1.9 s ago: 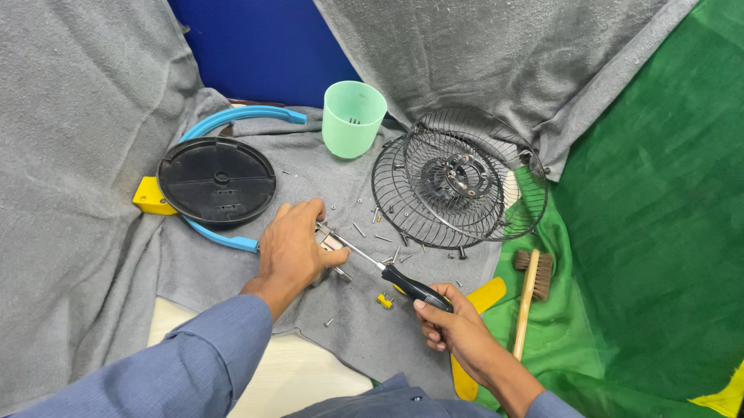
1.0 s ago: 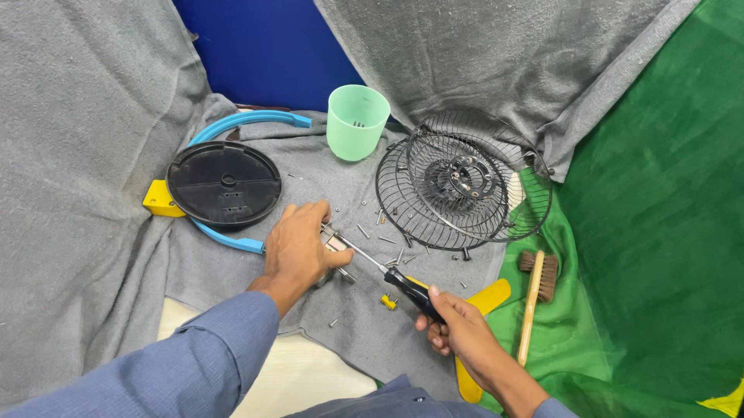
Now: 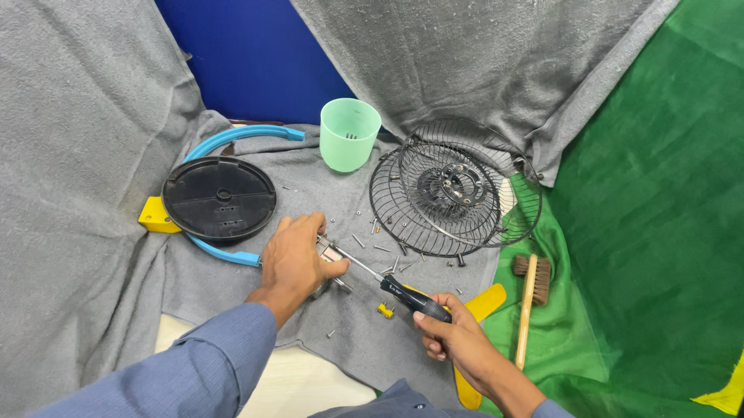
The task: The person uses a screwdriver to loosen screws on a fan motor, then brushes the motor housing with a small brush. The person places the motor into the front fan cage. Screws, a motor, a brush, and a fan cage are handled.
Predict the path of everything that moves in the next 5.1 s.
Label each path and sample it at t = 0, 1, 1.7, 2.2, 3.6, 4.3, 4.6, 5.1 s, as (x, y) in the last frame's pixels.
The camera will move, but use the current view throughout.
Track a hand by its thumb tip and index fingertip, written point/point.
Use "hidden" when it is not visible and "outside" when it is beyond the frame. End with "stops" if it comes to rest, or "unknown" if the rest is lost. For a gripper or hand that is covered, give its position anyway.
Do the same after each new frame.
right hand: (418, 316)/(425, 305) (430, 291)/(423, 314) (429, 293)/(424, 313) (430, 292)/(420, 312) (425, 302)/(428, 312) (433, 290)/(427, 311) (428, 296)/(429, 310) (415, 304)/(429, 303)

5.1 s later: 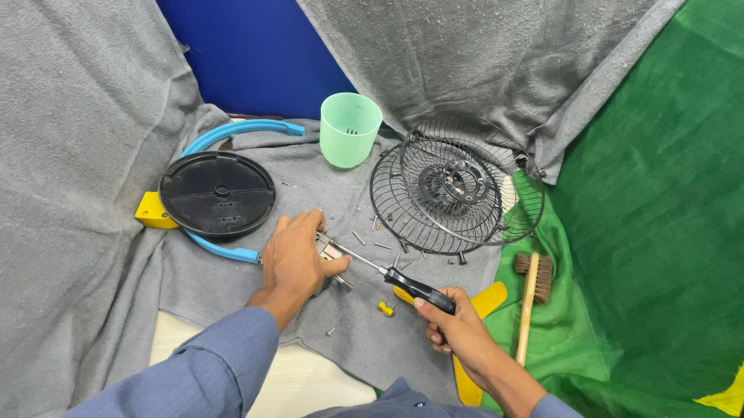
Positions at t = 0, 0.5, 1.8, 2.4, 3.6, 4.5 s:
right hand: (418, 301)/(432, 300) (418, 303)/(430, 302) (433, 283)/(424, 315) (420, 305)/(430, 296) (434, 287)/(423, 315) (433, 284)/(423, 311)

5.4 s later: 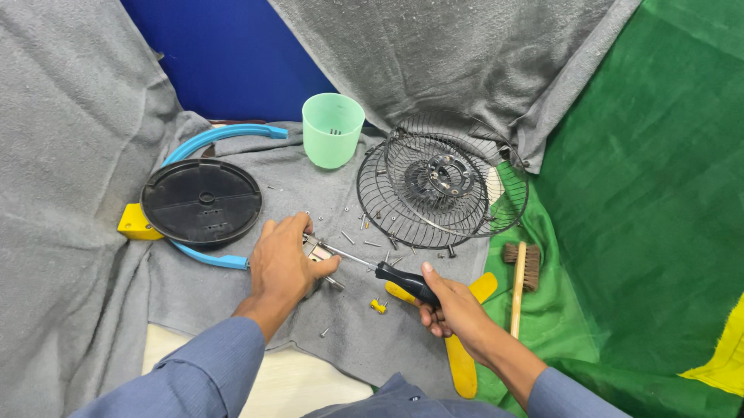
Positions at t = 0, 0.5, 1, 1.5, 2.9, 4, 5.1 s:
right hand: (430, 266)/(421, 304) (411, 291)/(425, 286) (412, 288)/(423, 289) (415, 280)/(428, 282) (414, 275)/(425, 279) (413, 274)/(423, 279) (419, 264)/(410, 292)

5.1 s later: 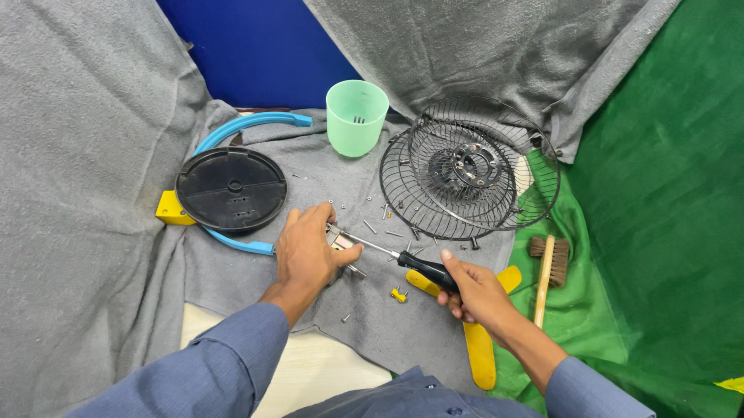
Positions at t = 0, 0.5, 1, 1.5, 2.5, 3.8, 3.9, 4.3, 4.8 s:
right hand: (447, 255)/(437, 284) (437, 261)/(438, 284) (440, 282)/(442, 273) (444, 280)/(452, 272) (441, 291)/(453, 270) (448, 269)/(447, 287) (453, 264)/(446, 296) (434, 299)/(447, 279) (449, 272)/(444, 286)

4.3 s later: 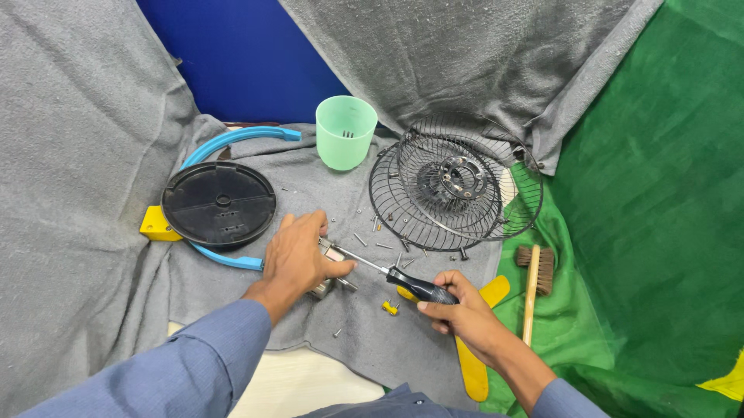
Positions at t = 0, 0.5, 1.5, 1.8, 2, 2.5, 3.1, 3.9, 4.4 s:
right hand: (420, 308)/(432, 287) (434, 281)/(429, 294) (421, 303)/(436, 294) (422, 304)/(436, 297) (422, 305)/(436, 298) (422, 304)/(436, 296) (424, 305)/(440, 296) (425, 295)/(433, 297) (429, 284)/(430, 303)

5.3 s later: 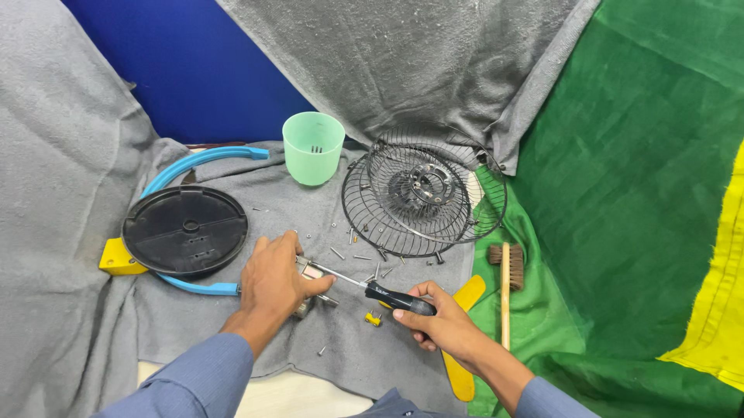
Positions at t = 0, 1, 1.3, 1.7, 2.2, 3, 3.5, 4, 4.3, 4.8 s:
black-handled screwdriver: (375, 291) (370, 288) (369, 289) (366, 290) (364, 288) stops
small metal fan motor: (306, 284) (298, 285) (298, 286) (296, 285) (293, 285) (294, 286) (293, 283) (293, 283) (292, 284) (289, 287)
left hand: (330, 284)/(296, 256) (325, 285)/(291, 254) (325, 286)/(290, 253) (322, 286)/(290, 254) (321, 284)/(288, 251) (321, 286)/(288, 256) (320, 283)/(287, 253) (319, 284)/(288, 254) (319, 285)/(286, 254) (315, 289)/(283, 256)
right hand: (396, 316)/(408, 303) (400, 296)/(399, 310) (395, 305)/(404, 298) (393, 307)/(395, 306) (388, 312)/(397, 298) (387, 312)/(394, 297) (398, 282)/(394, 319) (391, 295)/(392, 305) (396, 284)/(384, 310) (396, 285)/(393, 311)

